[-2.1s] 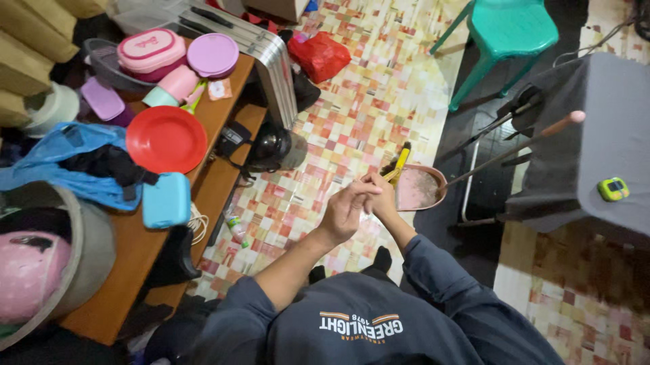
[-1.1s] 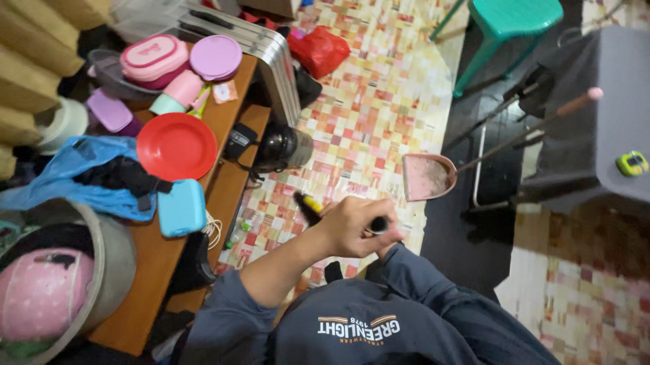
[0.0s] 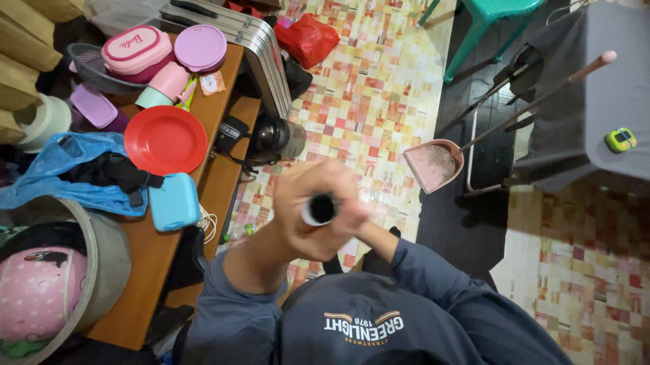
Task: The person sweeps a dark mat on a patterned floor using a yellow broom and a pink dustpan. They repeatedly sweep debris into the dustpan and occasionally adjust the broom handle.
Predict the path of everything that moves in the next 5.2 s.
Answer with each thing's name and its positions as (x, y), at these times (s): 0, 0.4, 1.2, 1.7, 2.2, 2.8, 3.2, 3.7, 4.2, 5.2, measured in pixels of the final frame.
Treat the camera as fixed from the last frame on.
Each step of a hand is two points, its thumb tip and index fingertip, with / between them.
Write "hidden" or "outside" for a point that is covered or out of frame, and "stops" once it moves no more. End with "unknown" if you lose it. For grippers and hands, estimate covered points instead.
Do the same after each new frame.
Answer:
yellow broom: (321, 210) (307, 230) (379, 202) (366, 236) (429, 200) (384, 250) (351, 338) (373, 316) (378, 301) (355, 280)
left hand: (364, 210)/(349, 212) (434, 261)/(413, 243) (384, 198)/(378, 206) (513, 228)/(497, 221) (476, 231)/(464, 230) (445, 235)/(440, 239) (480, 311)/(472, 303) outside (379, 356)/(381, 361) (418, 351)/(418, 344)
right hand: (335, 202)/(329, 199) (322, 236)/(315, 236) (363, 210)/(359, 201) (394, 233)/(382, 229) (408, 206)/(399, 203) (382, 238)/(379, 234) (373, 308)/(364, 303) (364, 303)/(354, 295) (373, 281)/(363, 275) (365, 297)/(348, 283)

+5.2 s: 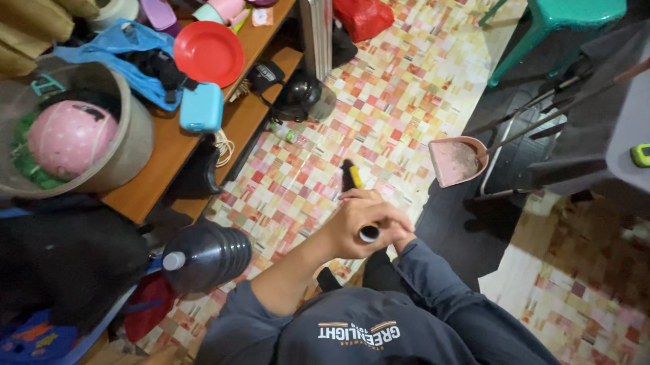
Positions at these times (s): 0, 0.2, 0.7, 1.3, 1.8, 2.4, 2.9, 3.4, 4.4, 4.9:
yellow broom: (355, 182) (392, 186) (446, 133) (444, 91) (484, 26) outside outside outside (504, 121) (560, 243)
pink long-handled dustpan: (458, 160) (458, 160) (458, 160) (458, 160) (458, 160) (458, 160) (476, 73) (475, 90) (437, 283) (451, 327)
left hand: (402, 237)/(403, 230) (417, 217)/(418, 216) (470, 130)/(476, 132) (575, 85)/(580, 74) (526, 0)/outside outside outside outside (515, 139)/(507, 136) (557, 250)/(555, 248)
right hand: (360, 213)/(347, 200) (374, 191)/(367, 187) (415, 140)/(413, 138) (439, 115)/(430, 109) (447, 65)/(441, 55) outside outside (586, 38)/(596, 37) (489, 341)/(491, 351) outside

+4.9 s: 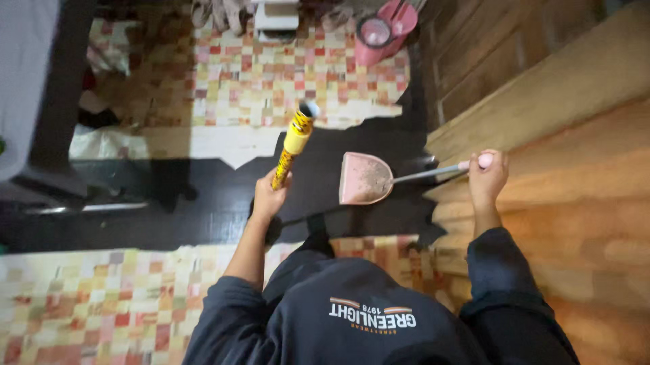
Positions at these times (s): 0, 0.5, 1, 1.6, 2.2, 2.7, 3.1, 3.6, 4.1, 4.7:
yellow broom: (281, 172) (301, 126) (310, 150) (329, 156) (320, 209) (335, 215) (281, 245) (293, 248) (360, 212) (289, 259)
pink long-handled dustpan: (366, 178) (380, 135) (387, 142) (382, 160) stops
left hand: (290, 175)/(286, 173) (311, 126)/(304, 127) (312, 153)/(306, 149) (326, 167)/(321, 159) (329, 207)/(328, 202) (352, 222)/(354, 206) (274, 249)/(273, 237) (295, 252)/(287, 237) (368, 219)/(363, 204) (296, 258)/(283, 249)
right hand: (473, 153)/(484, 151) (480, 56)/(491, 47) (477, 41)/(486, 31) (384, 116)/(369, 92) (313, 248)/(317, 244) (343, 281)/(340, 266) (317, 233)/(320, 236) (307, 248)/(310, 249) (357, 261)/(358, 253) (336, 236)/(326, 238)

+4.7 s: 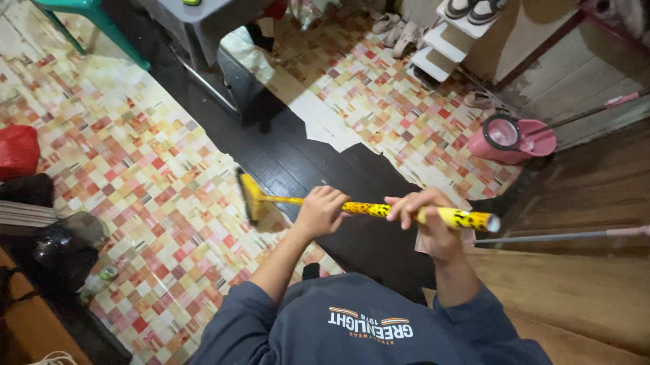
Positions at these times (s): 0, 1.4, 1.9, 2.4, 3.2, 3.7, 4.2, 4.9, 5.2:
yellow broom: (353, 207) (340, 212) (221, 195) (278, 219) (319, 188) (321, 198) (328, 213) (306, 219) (197, 213)
left hand: (346, 216)/(345, 201) (313, 211)/(322, 197) (128, 204)/(157, 166) (265, 284)/(267, 262) (283, 180)/(278, 182) (385, 246)/(378, 229) (351, 218)/(346, 205) (264, 228)/(258, 233) (97, 216)/(115, 222)
right hand: (427, 214)/(410, 211) (340, 216)/(344, 213) (245, 209)/(249, 200) (277, 225)/(273, 220) (318, 202)/(313, 191) (302, 215)/(299, 207) (333, 219)/(331, 209) (311, 222)/(308, 213) (222, 220)/(214, 207)

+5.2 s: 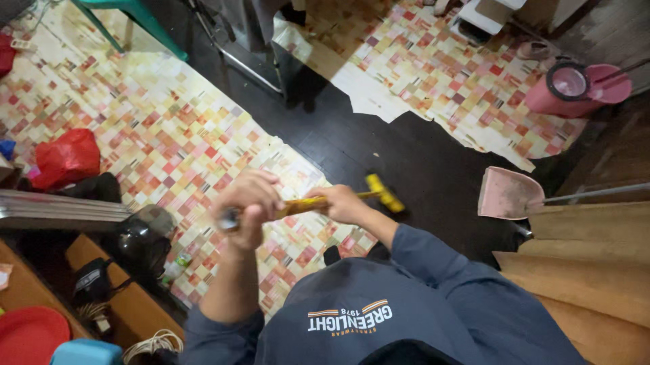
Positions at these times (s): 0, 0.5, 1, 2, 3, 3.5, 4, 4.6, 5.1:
yellow broom: (313, 204) (303, 202) (456, 195) (490, 161) (509, 185) (450, 188) (425, 184) (457, 134) (475, 137)
left hand: (264, 209)/(270, 215) (379, 260)/(362, 244) (480, 235)/(462, 224) outside/(612, 204) (553, 214)/(528, 199) (423, 191)/(421, 204) (516, 193)/(493, 203) (543, 169)/(542, 160) (507, 106)/(496, 106)
right hand: (318, 211)/(309, 199) (315, 231)/(307, 222) (434, 197)/(427, 195) (428, 211)/(426, 203) (477, 193)/(467, 184) (440, 197)/(429, 190) (389, 222)/(382, 214) (454, 168)/(436, 159) (449, 153)/(449, 151)

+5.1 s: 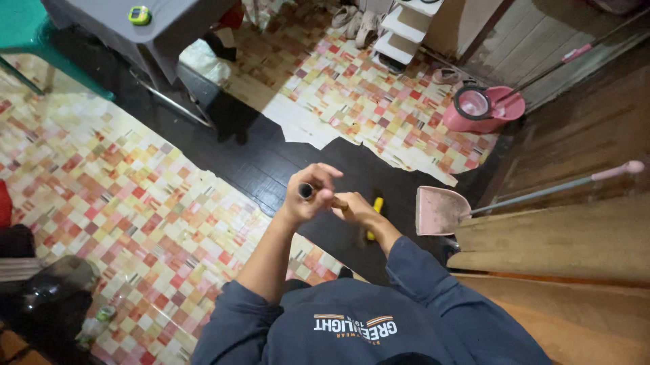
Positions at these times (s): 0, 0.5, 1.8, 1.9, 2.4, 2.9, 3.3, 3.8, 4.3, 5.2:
yellow broom: (338, 204) (320, 229) (344, 248) (339, 255) (345, 245) (245, 252) (257, 219) (348, 222) (328, 207) (384, 200)
left hand: (331, 193)/(327, 189) (279, 227)/(281, 232) (304, 310)/(300, 299) (322, 300)/(316, 292) (320, 258)/(318, 260) (260, 268)/(263, 261) (259, 281)/(266, 271) (333, 243)/(336, 244) (310, 188)/(318, 187) (405, 214)/(411, 207)
right hand: (334, 210)/(335, 206) (324, 235)/(324, 226) (318, 248)/(316, 247) (331, 250)/(330, 247) (347, 238)/(347, 231) (240, 236)/(233, 229) (258, 238)/(258, 227) (348, 220)/(345, 219) (326, 218)/(322, 208) (364, 209)/(359, 206)

